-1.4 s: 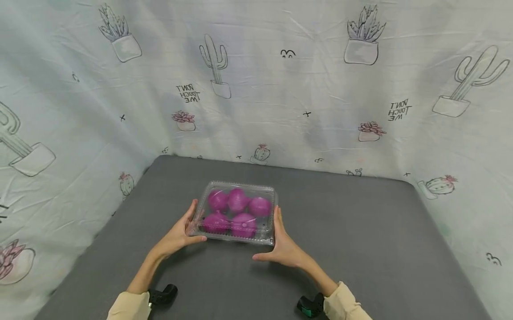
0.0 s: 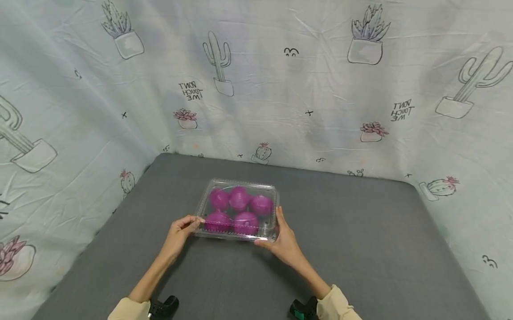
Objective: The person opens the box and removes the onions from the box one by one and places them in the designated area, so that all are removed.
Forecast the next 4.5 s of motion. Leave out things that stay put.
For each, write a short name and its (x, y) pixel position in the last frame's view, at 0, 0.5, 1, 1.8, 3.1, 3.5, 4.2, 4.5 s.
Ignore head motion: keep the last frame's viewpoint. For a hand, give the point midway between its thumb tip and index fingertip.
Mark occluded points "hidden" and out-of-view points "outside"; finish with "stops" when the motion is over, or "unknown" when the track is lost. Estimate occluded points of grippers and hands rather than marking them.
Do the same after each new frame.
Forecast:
clear plastic clamshell box: (237, 211) (238, 211) (239, 210) (238, 209) (237, 206) (237, 200) (232, 191) (228, 198)
left hand: (199, 223) (197, 218) (199, 219) (198, 218) (197, 225) (196, 225) (187, 229) (178, 233)
right hand: (264, 226) (265, 225) (269, 226) (270, 232) (275, 209) (273, 177) (265, 146) (264, 155)

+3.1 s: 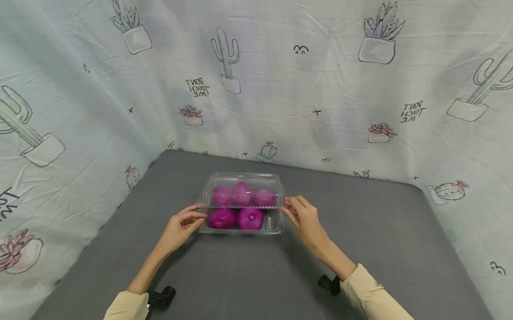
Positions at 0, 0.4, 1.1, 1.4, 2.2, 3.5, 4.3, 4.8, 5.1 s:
clear plastic clamshell box: (242, 204) (242, 199) (237, 189) (233, 196) (232, 206) stops
purple onion: (242, 194) (242, 194) (242, 194) (242, 194) (242, 194) (242, 194) (227, 198) stops
left hand: (202, 223) (200, 222) (191, 226) (182, 230) stops
right hand: (280, 209) (280, 177) (271, 145) (269, 154) (270, 167) (237, 197) (222, 203) (222, 207) (222, 208)

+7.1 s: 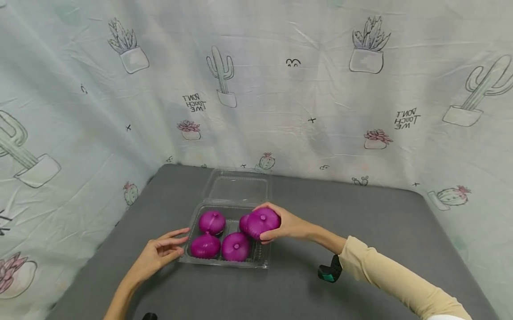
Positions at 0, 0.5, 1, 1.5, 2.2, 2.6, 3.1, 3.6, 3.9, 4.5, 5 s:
purple onion: (263, 223) (291, 235) (304, 246) (299, 221) (294, 196) (292, 191) stops
right hand: (253, 226) (281, 239) (295, 251) (291, 226) (287, 198) (284, 192) (284, 192) (287, 195) stops

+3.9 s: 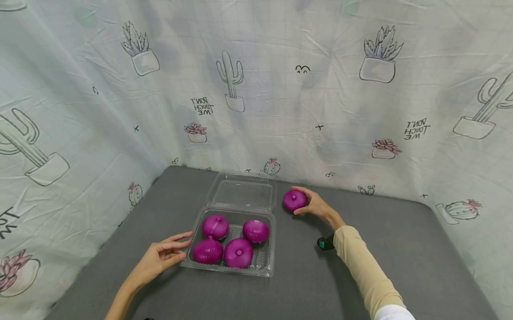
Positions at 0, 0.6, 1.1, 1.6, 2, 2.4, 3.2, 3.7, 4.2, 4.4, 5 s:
right hand: (291, 201) (291, 198) (293, 200) (294, 200) (294, 199) (295, 198) (316, 194) (303, 192) (279, 201) (267, 209) (240, 228)

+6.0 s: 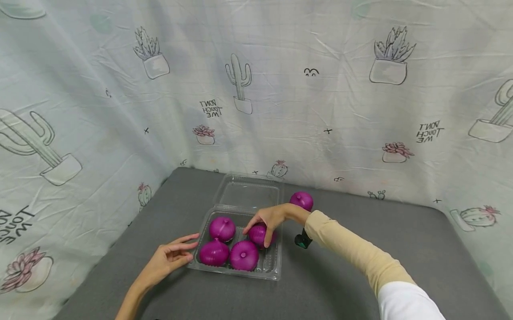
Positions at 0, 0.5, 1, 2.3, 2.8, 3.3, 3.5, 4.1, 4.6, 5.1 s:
purple onion: (261, 235) (262, 221) (273, 226) (297, 262) (310, 267) (323, 275) (326, 274) (326, 242) (327, 224) (327, 208)
right hand: (251, 242) (250, 220) (260, 227) (287, 265) (301, 269) (317, 280) (320, 279) (322, 247) (321, 226) (320, 208)

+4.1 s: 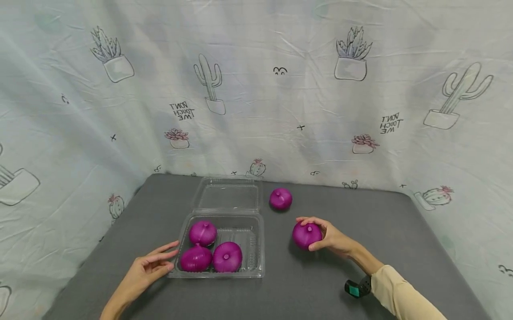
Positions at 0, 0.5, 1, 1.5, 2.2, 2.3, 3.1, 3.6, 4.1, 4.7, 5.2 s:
purple onion: (307, 235) (307, 217) (306, 202) (306, 199) (307, 199) (306, 199) (303, 198) (307, 198) (311, 199) stops
right hand: (303, 240) (301, 219) (300, 202) (301, 199) (302, 198) (303, 199) (304, 198) (307, 197) (311, 199) (314, 199) (319, 196)

